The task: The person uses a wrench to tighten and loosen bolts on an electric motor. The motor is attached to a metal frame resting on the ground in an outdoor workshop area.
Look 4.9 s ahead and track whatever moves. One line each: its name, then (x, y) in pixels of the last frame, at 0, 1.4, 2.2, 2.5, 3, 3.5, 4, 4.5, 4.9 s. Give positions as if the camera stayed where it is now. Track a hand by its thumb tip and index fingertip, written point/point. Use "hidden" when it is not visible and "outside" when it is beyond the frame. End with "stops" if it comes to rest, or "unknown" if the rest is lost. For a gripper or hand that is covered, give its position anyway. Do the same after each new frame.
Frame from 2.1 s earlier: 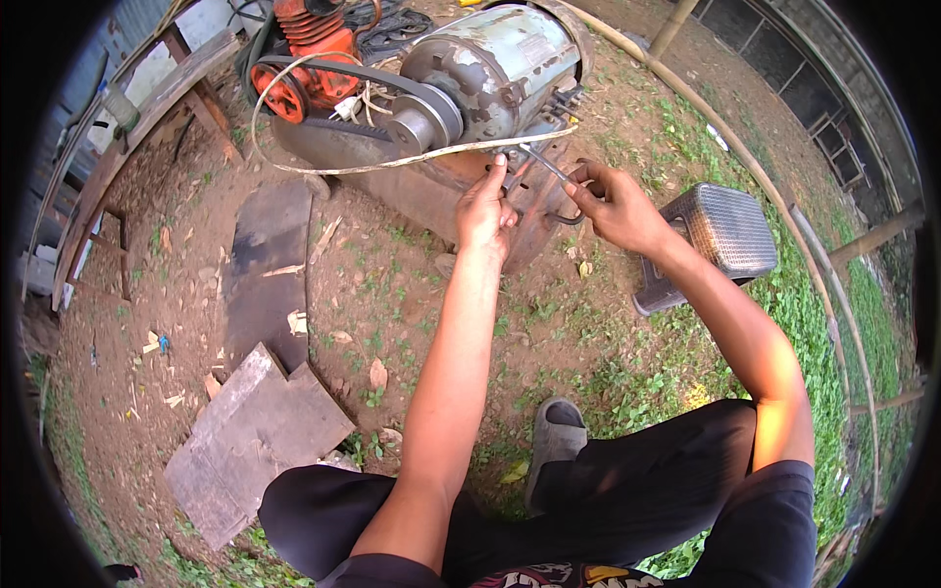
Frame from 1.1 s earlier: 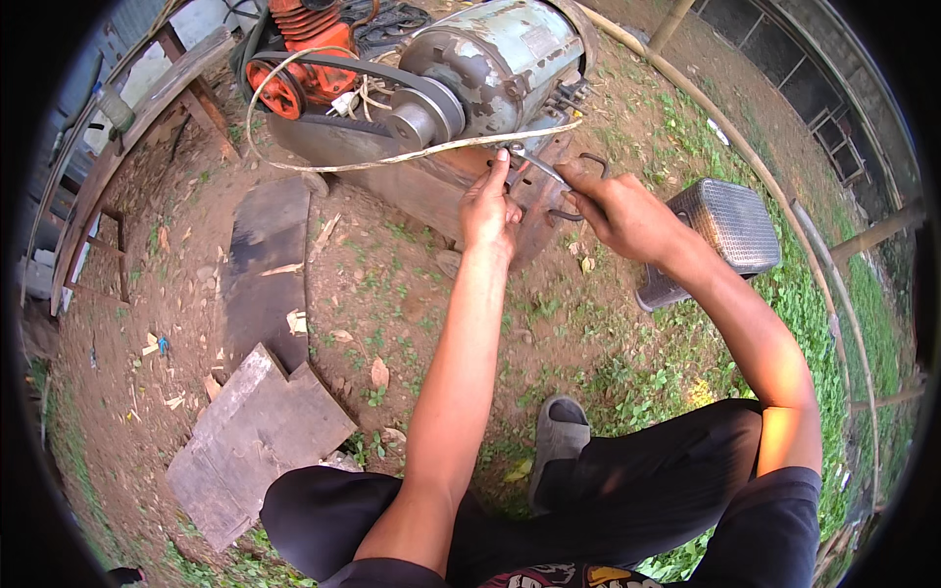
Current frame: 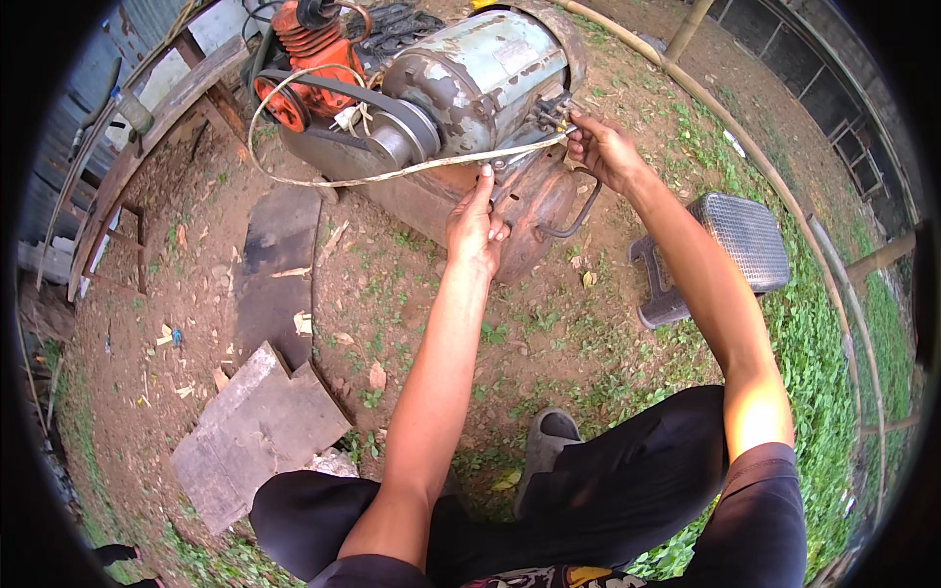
silver combination wrench: (535, 146) (551, 206) (508, 208) (545, 188) (536, 146) (537, 146) (541, 145) (549, 145) (535, 263)
left hand: (486, 168)/(487, 196) (493, 172)/(500, 179) stops
right hand: (574, 112)/(567, 122) (583, 232)/(577, 240) (521, 234)/(511, 240) (584, 206)/(581, 220) (567, 105)/(565, 113) (584, 106)/(572, 115) (583, 101)/(567, 110) (589, 120)/(586, 131) (563, 293)/(543, 285)

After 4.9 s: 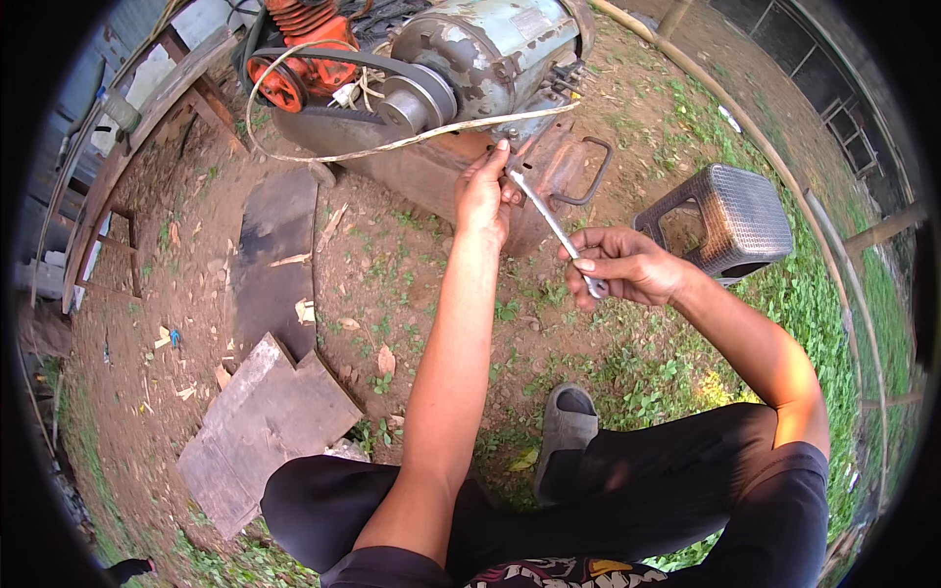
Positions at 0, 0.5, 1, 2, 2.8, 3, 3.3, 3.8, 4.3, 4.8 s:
silver combination wrench: (556, 229) (529, 188) (516, 189) (544, 173) (594, 153) (585, 167) (578, 169) (564, 173) (556, 173) (552, 168)
left hand: (501, 142)/(512, 149) (502, 141)/(518, 148) (502, 145)/(522, 149) (505, 141)/(512, 149) (499, 141)/(511, 149) (495, 144)/(500, 155) (507, 149)/(495, 141) (513, 139)/(502, 133) stops
right hand: (587, 258)/(564, 253) (534, 213)/(520, 213) (517, 209)/(503, 214) (557, 205)/(547, 222) (619, 160)/(608, 174) (602, 190)/(584, 189) (583, 206)/(572, 198) (565, 209)/(562, 204) (563, 204)/(559, 208) (558, 197)/(555, 203)

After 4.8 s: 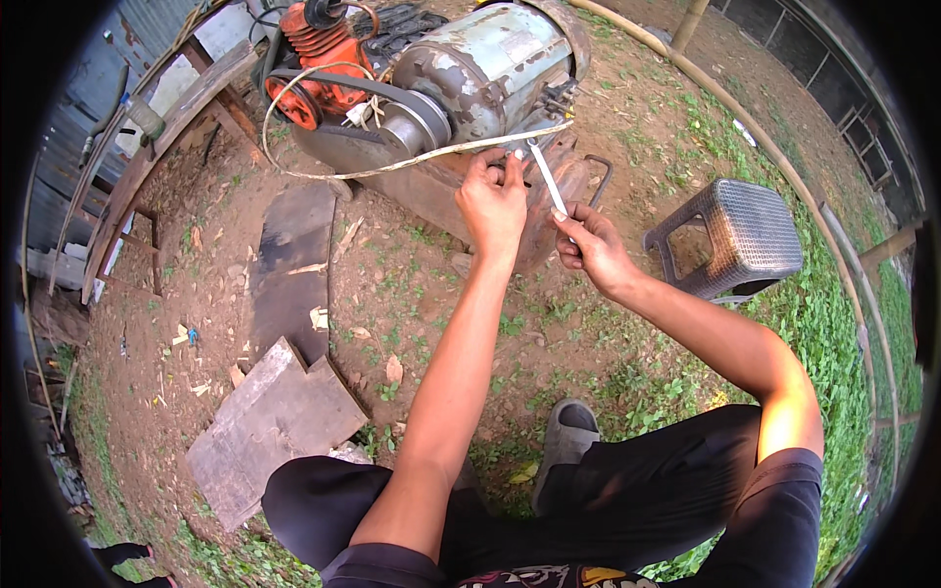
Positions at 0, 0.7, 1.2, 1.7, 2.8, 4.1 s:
left hand: (518, 156)/(507, 156) (515, 159)/(506, 158) (462, 200)/(460, 198) (500, 180)/(497, 164) (490, 177)/(484, 175) (481, 166)/(493, 173)

